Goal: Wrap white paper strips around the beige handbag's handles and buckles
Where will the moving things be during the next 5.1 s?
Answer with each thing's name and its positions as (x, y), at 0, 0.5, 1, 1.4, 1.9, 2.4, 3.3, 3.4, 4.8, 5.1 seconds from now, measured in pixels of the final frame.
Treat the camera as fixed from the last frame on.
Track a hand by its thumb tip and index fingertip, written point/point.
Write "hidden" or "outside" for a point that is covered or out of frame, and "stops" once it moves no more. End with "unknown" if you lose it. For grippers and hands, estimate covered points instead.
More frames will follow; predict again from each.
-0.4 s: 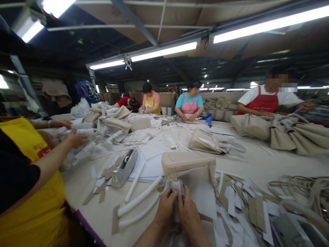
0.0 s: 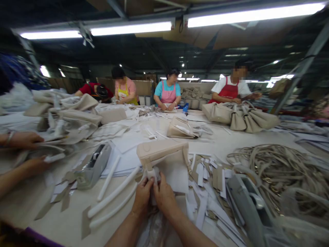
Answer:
beige handbag: (163, 170) (166, 174) (166, 175) (166, 175) (165, 174) (165, 171) (166, 165) (166, 164) (163, 163) (163, 162)
white paper wrapping strip: (153, 184) (155, 186) (155, 183) (154, 184) (154, 185) (153, 186) (155, 189) stops
brown cardboard strip: hidden hidden hidden hidden (197, 183) (176, 176) hidden hidden hidden hidden
left hand: (155, 178)/(156, 174) (155, 177)/(155, 174) (156, 174)/(155, 173) (155, 174)/(156, 174) (155, 175)/(156, 175) (153, 174)/(155, 175) (155, 179)/(150, 177) (155, 179)/(149, 177) (155, 180)/(156, 180) (155, 179)/(156, 179)
right hand: (157, 183)/(160, 173) (244, 225)/(226, 208) (220, 221)/(217, 217) (207, 213)/(199, 211) (199, 187)/(201, 191) (181, 177)/(182, 183) (162, 176)/(163, 181) (161, 175)/(161, 180) unknown

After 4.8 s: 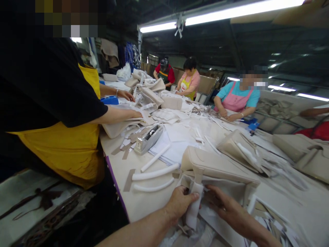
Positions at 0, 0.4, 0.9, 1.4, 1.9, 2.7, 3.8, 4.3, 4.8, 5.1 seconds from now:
beige handbag: (216, 182) (217, 181) (216, 180) (214, 180) (212, 178) (212, 178) (210, 190) (207, 191) stops
white paper wrapping strip: (194, 205) (194, 205) (194, 204) (195, 207) (195, 206) (192, 207) (192, 202) (191, 199) stops
left hand: (200, 194)/(198, 194) (200, 194)/(198, 192) (199, 195)/(199, 193) (200, 195)/(198, 195) (198, 193)/(197, 184) (198, 191)/(198, 190) (199, 191)/(196, 188) stops

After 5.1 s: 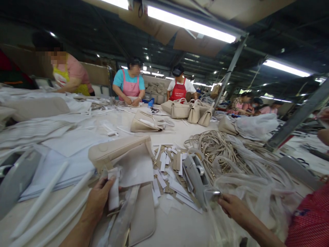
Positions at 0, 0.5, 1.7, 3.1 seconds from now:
beige handbag: (124, 172) (126, 169) (123, 165) (126, 162)
white paper wrapping strip: (114, 189) (115, 191) (111, 195) (106, 194)
piece of clear tape: (215, 197) hidden (111, 176) hidden
left hand: (117, 179)/(115, 176) (114, 178)/(115, 178) (109, 177)/(112, 182) (105, 173)/(109, 171)
right hand: (219, 199)/(224, 209) (176, 192)/(179, 199) (112, 176)/(119, 178) (112, 179)/(98, 180)

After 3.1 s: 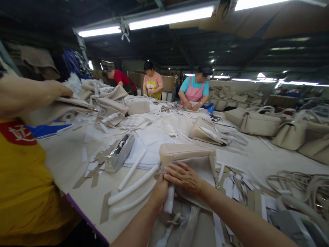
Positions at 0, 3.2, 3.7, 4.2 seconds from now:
beige handbag: (190, 172) hidden hidden (188, 150)

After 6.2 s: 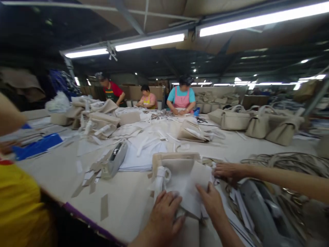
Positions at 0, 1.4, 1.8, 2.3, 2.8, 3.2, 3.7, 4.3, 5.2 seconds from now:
beige handbag: (177, 180) (179, 174) (173, 172) (177, 172) (178, 176) stops
white paper wrapping strip: (196, 189) (195, 183) (190, 189) (207, 188) (201, 184) (197, 181) stops
left hand: (183, 220)/(184, 201) (198, 171)/(200, 174) (190, 178)/(190, 174) (197, 176)/(193, 177) (197, 175)/(194, 178) (188, 171)/(187, 171) (191, 173)/(192, 172) (191, 175)/(192, 170) (192, 178)/(192, 174)
right hand: (199, 185)/(200, 182) (197, 183)/(195, 180) (196, 189)/(193, 188) (212, 188)/(207, 188) unknown

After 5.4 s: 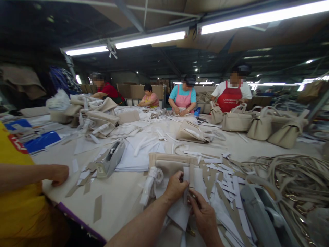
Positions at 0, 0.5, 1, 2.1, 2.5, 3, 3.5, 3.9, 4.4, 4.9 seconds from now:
beige handbag: (173, 181) (173, 181) (173, 179) (174, 178) (174, 179) (172, 182) (170, 185) stops
white paper wrapping strip: (193, 182) (193, 182) (192, 180) (194, 176) (194, 176) (189, 187) (186, 189) (186, 191) (184, 190) (182, 190)
left hand: (188, 182)/(188, 177) (188, 182)/(188, 178) (188, 179)/(188, 174) (192, 177)/(193, 184) (189, 175)/(192, 181) (186, 180)/(185, 188) (183, 190)/(185, 196) (184, 198)/(189, 192) (184, 202)/(188, 190) (182, 204)/(188, 198)
right hand: (191, 197)/(190, 190) (191, 195)/(193, 194) (190, 184)/(192, 191) (192, 187)/(192, 193) (191, 191)/(188, 189) (197, 188)/(195, 188) (187, 186)/(188, 193) (189, 183)/(190, 189) (189, 182)/(189, 188) (186, 184)/(186, 185)

